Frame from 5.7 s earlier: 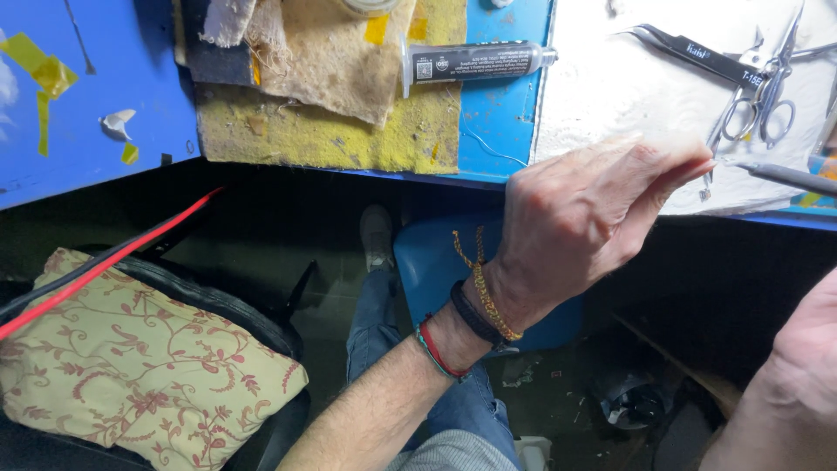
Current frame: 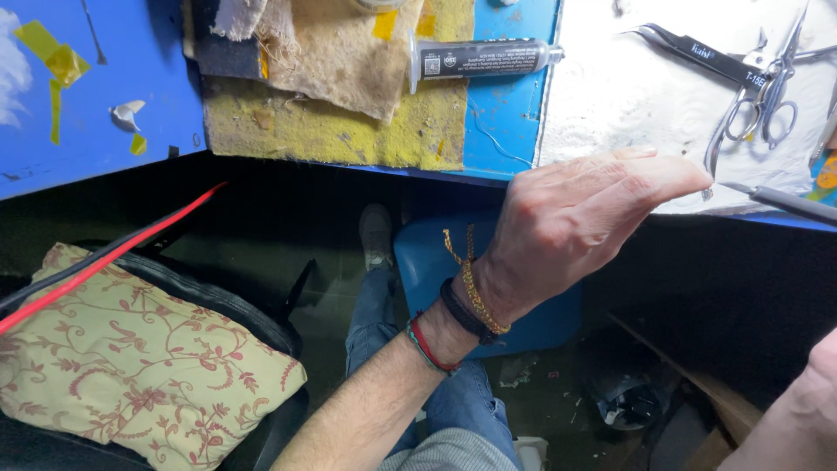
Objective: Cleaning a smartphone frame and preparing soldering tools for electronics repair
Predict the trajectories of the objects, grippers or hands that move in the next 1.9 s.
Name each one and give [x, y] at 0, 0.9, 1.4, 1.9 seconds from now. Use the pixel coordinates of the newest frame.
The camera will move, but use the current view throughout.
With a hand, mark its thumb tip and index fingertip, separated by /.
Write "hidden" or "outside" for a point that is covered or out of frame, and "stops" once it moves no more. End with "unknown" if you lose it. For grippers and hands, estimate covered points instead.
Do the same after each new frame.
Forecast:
left hand: [661, 191]/[703, 185] [694, 203]/[652, 156] [688, 191]/[674, 152] [702, 171]/[688, 156]

